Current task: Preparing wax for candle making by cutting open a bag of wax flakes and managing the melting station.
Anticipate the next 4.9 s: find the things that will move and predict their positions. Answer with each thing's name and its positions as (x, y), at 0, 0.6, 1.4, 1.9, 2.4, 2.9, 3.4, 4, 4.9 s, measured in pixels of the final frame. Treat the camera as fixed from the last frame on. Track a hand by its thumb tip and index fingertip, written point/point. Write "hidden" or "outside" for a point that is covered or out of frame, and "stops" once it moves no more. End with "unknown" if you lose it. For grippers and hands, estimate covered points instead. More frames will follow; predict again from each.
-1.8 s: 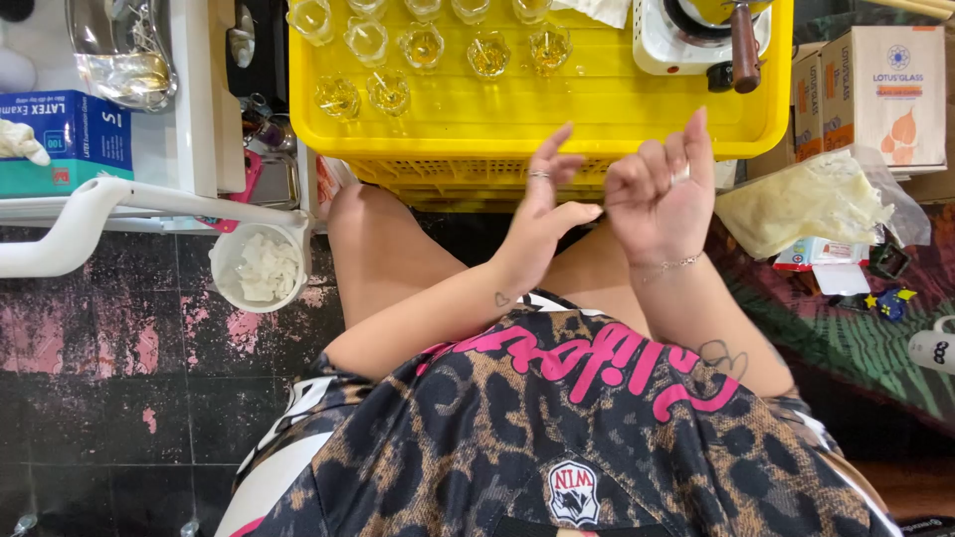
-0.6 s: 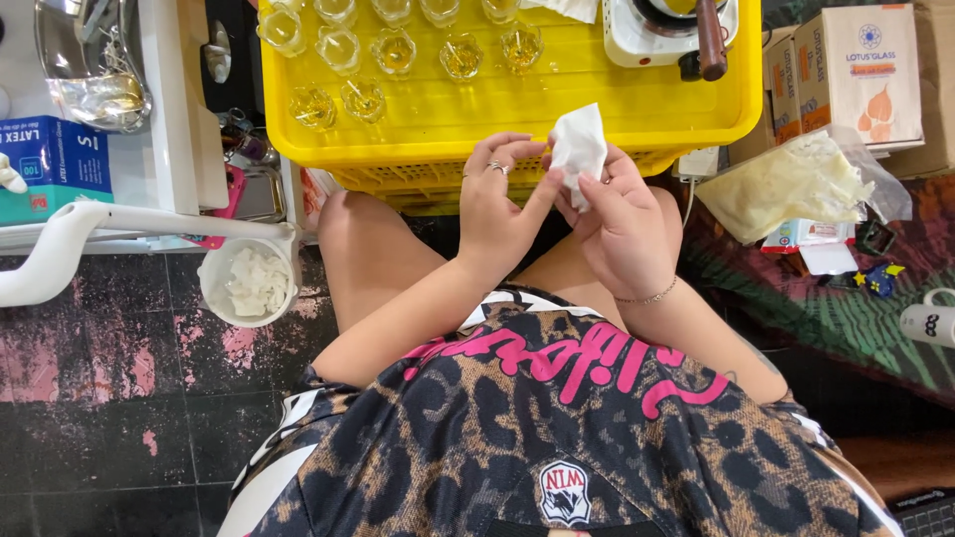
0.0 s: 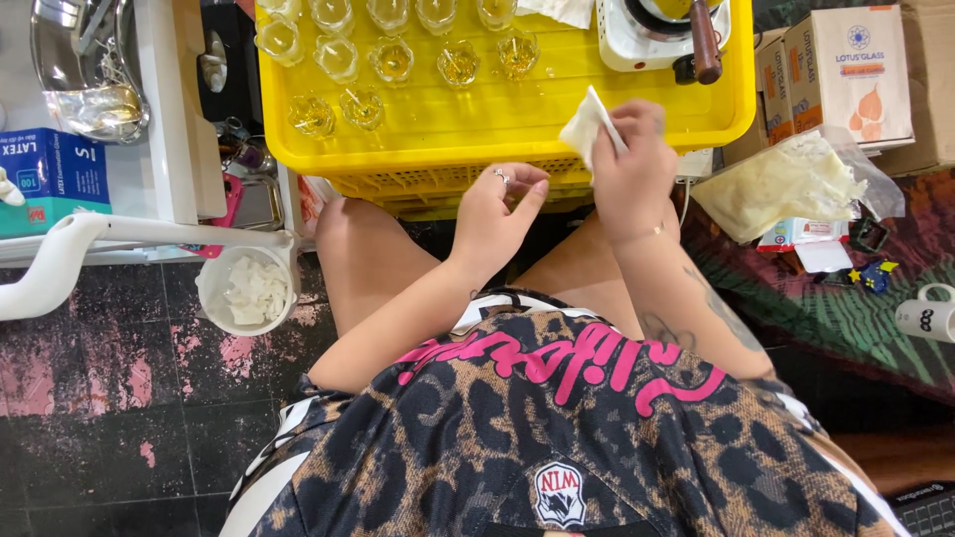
white folded wipe: (591, 127) (574, 76) (555, 80) (549, 90) (547, 98) (528, 108) (542, 112) (537, 124) (534, 186)
left hand: (544, 187)/(541, 178) (521, 88)/(500, 58) (515, 147)/(505, 154) (514, 148)/(503, 154) (512, 148)/(503, 153) (514, 149)/(503, 154) (509, 145)/(500, 150) (514, 132)/(513, 130) (502, 185)/(528, 182)
right hand: (603, 129)/(614, 118) (573, 98)/(575, 76) (558, 107)/(573, 47) (559, 113)/(562, 68) (560, 119)/(559, 78) (541, 122)/(544, 83) (564, 108)/(573, 87) (570, 140)/(568, 99) (575, 174)/(552, 172)

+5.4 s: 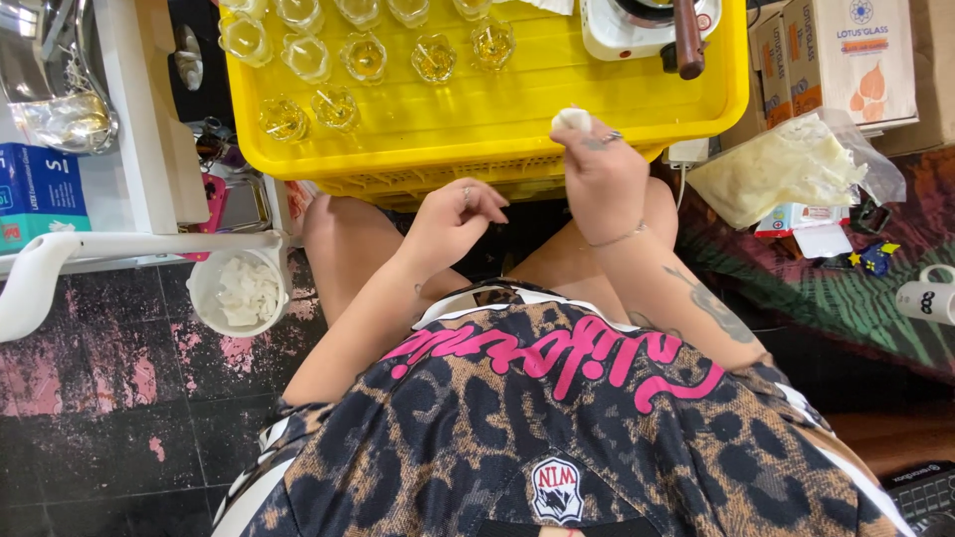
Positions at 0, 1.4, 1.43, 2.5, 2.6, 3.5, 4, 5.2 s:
white folded wipe: (571, 121) (401, 109) (401, 109) (476, 105) (506, 106) (520, 124) (510, 133) (595, 55)
left hand: (479, 220)/(494, 220) (397, 184)/(406, 177) (396, 184)/(406, 177) (397, 186)/(407, 179) (402, 185)/(412, 178) (476, 135)/(497, 132) (450, 136)/(470, 111) (476, 157)/(492, 149)
right hand: (570, 147)/(557, 129) (419, 131)/(415, 120) (419, 132)/(414, 120) (494, 104)/(504, 93) (534, 94)/(543, 83) (534, 131)/(540, 94) (508, 156)/(509, 118) (593, 74)/(591, 64)

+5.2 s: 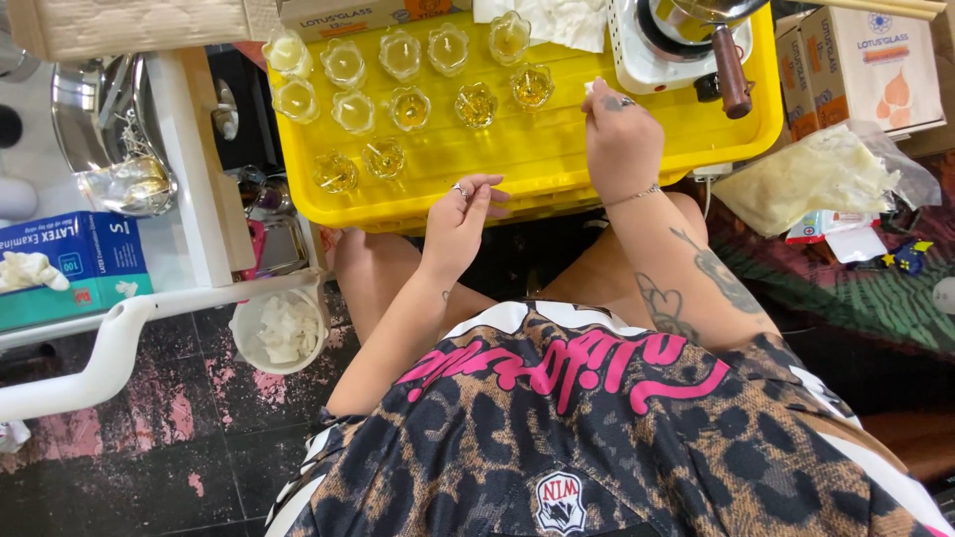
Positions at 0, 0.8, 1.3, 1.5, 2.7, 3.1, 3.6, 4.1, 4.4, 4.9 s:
white folded wipe: (591, 88) (573, 90) (600, 101) (598, 109) (517, 142) (504, 151) hidden hidden hidden hidden
left hand: (486, 190)/(500, 181) (488, 191)/(501, 183) (485, 191)/(498, 183) (483, 190)/(496, 182) (491, 195)/(503, 185) (476, 191)/(488, 182) (466, 193)/(477, 184) (472, 198)/(485, 189) stops
right hand: (590, 106)/(588, 97) (578, 130)/(569, 95) (584, 140)/(599, 99) (583, 143)/(594, 115) (517, 152)/(522, 148) (510, 155)/(512, 153) (589, 131)/(581, 129) (602, 100)/(583, 59) (601, 93)/(583, 48) (599, 83)/(580, 32)

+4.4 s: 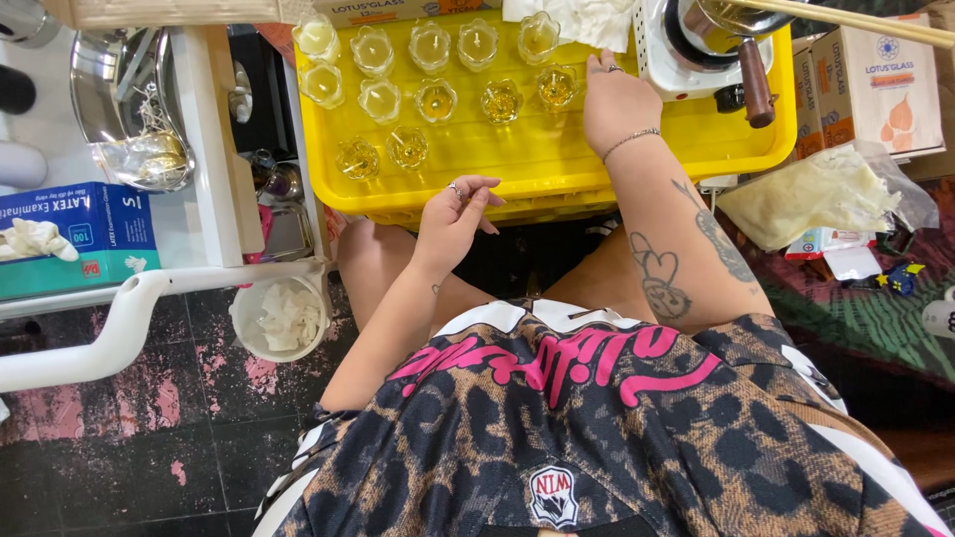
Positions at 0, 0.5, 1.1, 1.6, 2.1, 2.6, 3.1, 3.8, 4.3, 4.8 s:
white folded wipe: hidden hidden (599, 118) (562, 98) (581, 17) outside hidden hidden outside outside
clear plastic bag of wax flakes: (809, 197) (809, 197) (809, 197) (809, 197) (809, 197) (809, 197) (809, 197) (809, 197) (772, 176) (737, 195)
left hand: (482, 192)/(495, 183) (483, 192)/(494, 184) (525, 175)/(535, 169) (489, 191)/(501, 184) (482, 197)/(493, 191) (490, 210)/(500, 200) (500, 210)/(508, 199) (540, 201)/(550, 198) (592, 216)/(598, 220) (586, 224)/(593, 227)
right hand: (611, 98)/(597, 54) (610, 87)/(595, 37) (602, 128)/(601, 100) (567, 110)/(566, 108) (578, 4)/outside outside outside (659, 218)/(660, 229) (813, 168)/(822, 167) (755, 176)/(758, 183)

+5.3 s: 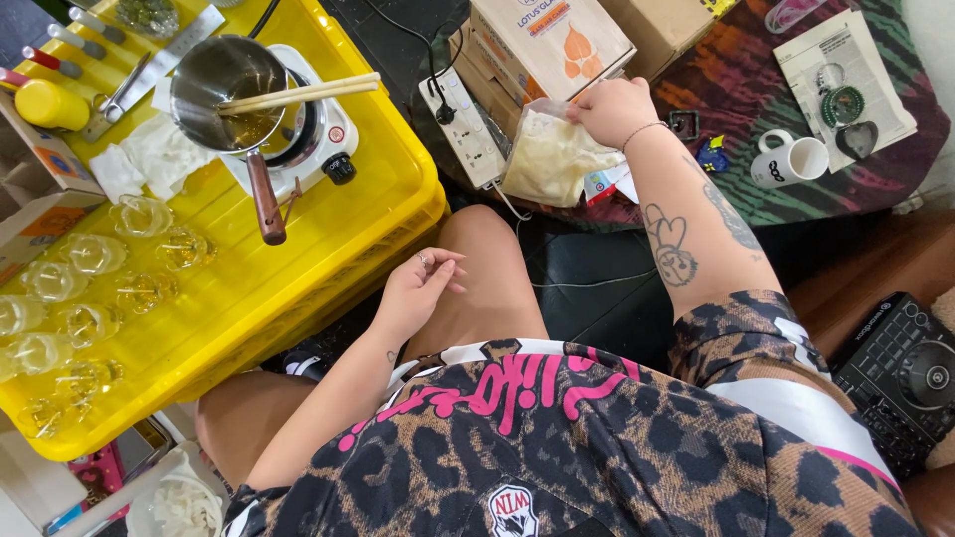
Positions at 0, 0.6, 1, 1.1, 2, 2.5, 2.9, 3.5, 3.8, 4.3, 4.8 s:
clear plastic bag of wax flakes: (557, 155) (562, 160) (572, 171) (572, 170) (503, 301) (300, 451) (268, 402) (215, 347) (186, 343) (184, 365) (187, 364)
left hand: (450, 266)/(460, 263) (506, 192)/(504, 169) (533, 157)/(533, 149) (531, 156)/(532, 155) (462, 260)/(473, 248) (310, 345)/(335, 332) (232, 365)/(239, 351) (166, 337)/(184, 325) (136, 327)/(159, 311) (125, 331)/(172, 303) (148, 346)/(178, 316)
right hand: (570, 114)/(582, 125) (577, 123)/(578, 136) (583, 147)/(581, 156) (584, 149)/(583, 158) (549, 243)/(557, 240) (376, 347)/(368, 322) (449, 333)/(472, 241) (366, 347)/(341, 276) (362, 347)/(330, 271) (376, 349)/(336, 281) (382, 341)/(338, 291)

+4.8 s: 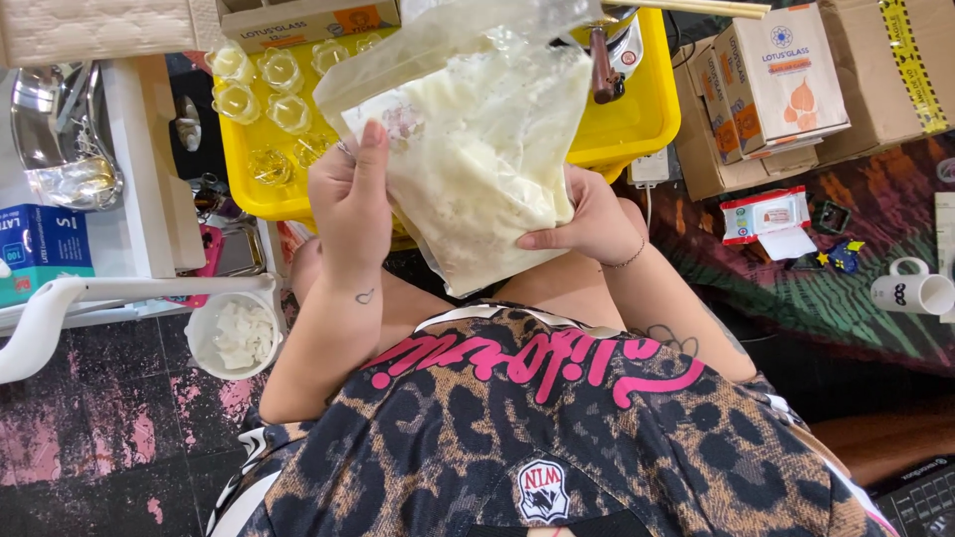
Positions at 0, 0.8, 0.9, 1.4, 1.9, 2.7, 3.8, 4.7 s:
clear plastic bag of wax flakes: (470, 149) (498, 168) (489, 168) (455, 145) (435, 123) (442, 123) (471, 133) (460, 126)
left hand: (373, 134)/(399, 125) (398, 130)/(436, 95) (377, 123)/(420, 88) (331, 116)/(393, 75) (292, 111)/(359, 70) (288, 100)/(344, 44) (343, 93)/(382, 53) (464, 213)/(447, 159)
right hand: (526, 247)/(512, 185) (560, 205)/(542, 173) (549, 198)/(539, 178) (532, 179)/(542, 180) (577, 131)/(570, 141) (587, 124)/(568, 139) (539, 206)/(525, 148) (539, 221)/(534, 188)

